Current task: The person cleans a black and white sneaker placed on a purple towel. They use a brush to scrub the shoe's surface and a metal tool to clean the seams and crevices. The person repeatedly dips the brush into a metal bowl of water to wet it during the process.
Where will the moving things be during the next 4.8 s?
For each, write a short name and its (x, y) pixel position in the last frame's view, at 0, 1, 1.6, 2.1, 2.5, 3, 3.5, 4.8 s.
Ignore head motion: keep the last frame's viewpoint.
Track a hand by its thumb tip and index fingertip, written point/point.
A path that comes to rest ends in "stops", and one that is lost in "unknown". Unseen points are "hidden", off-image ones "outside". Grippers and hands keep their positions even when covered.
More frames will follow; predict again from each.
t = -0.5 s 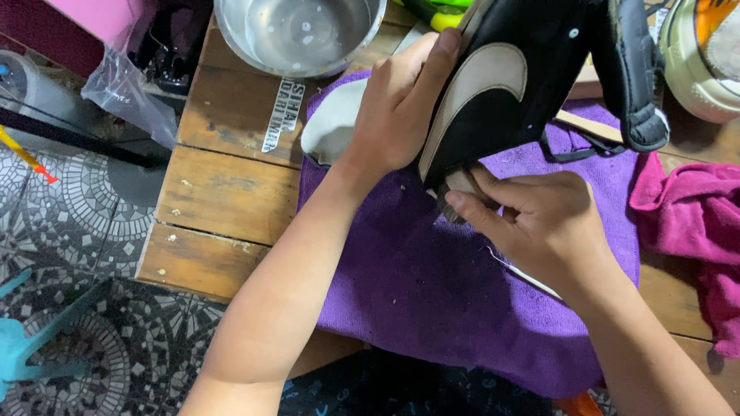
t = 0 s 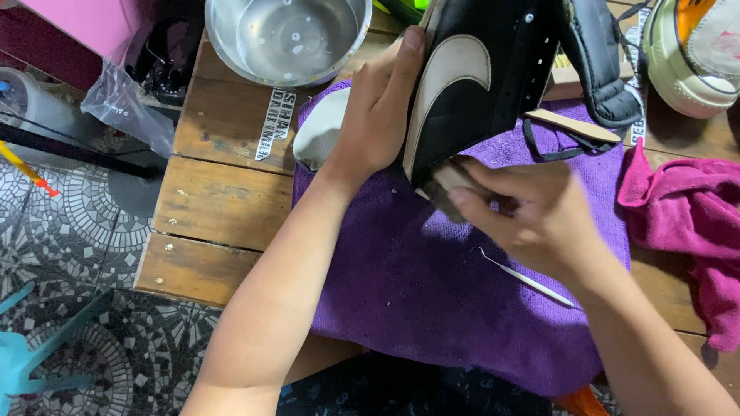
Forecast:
wooden brush with dark bristles: (451, 188) (451, 190) (490, 170) (519, 153) (504, 160) (446, 195) (460, 202) hidden
right hand: (461, 194)/(460, 171) (465, 195)/(449, 168) (509, 149)/(521, 179) (533, 141)/(526, 137) (510, 146)/(505, 166) (463, 190)/(453, 193) (459, 223)/(453, 184) (505, 142)/(508, 143)

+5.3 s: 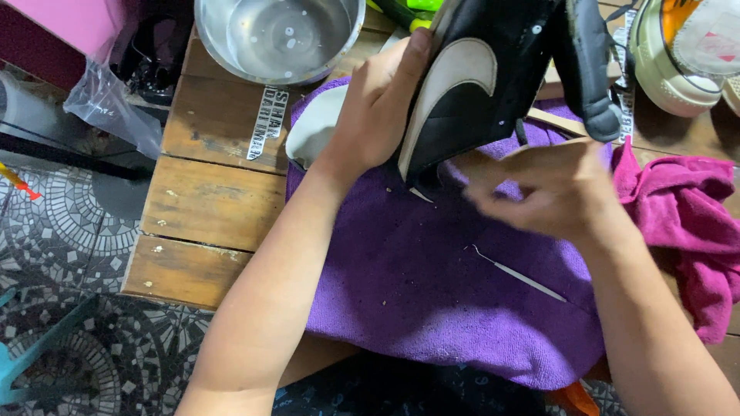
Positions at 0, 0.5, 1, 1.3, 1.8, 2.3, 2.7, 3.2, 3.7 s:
wooden brush with dark bristles: (472, 170) (454, 185) (505, 149) (459, 179) (507, 145) (518, 113) (515, 123) (461, 167) (461, 176)
left hand: (423, 36)/(414, 85) (425, 37)/(416, 85) (420, 35)/(428, 81) (419, 33)/(423, 82) (425, 33)/(402, 90) stops
right hand: (481, 173)/(476, 173) (469, 191)/(460, 178) (487, 147)/(488, 150) (469, 176)/(460, 170) (488, 150)/(492, 150) (503, 135)/(520, 140) (494, 142)/(510, 149) (468, 183)/(467, 177) (467, 189)/(461, 164)

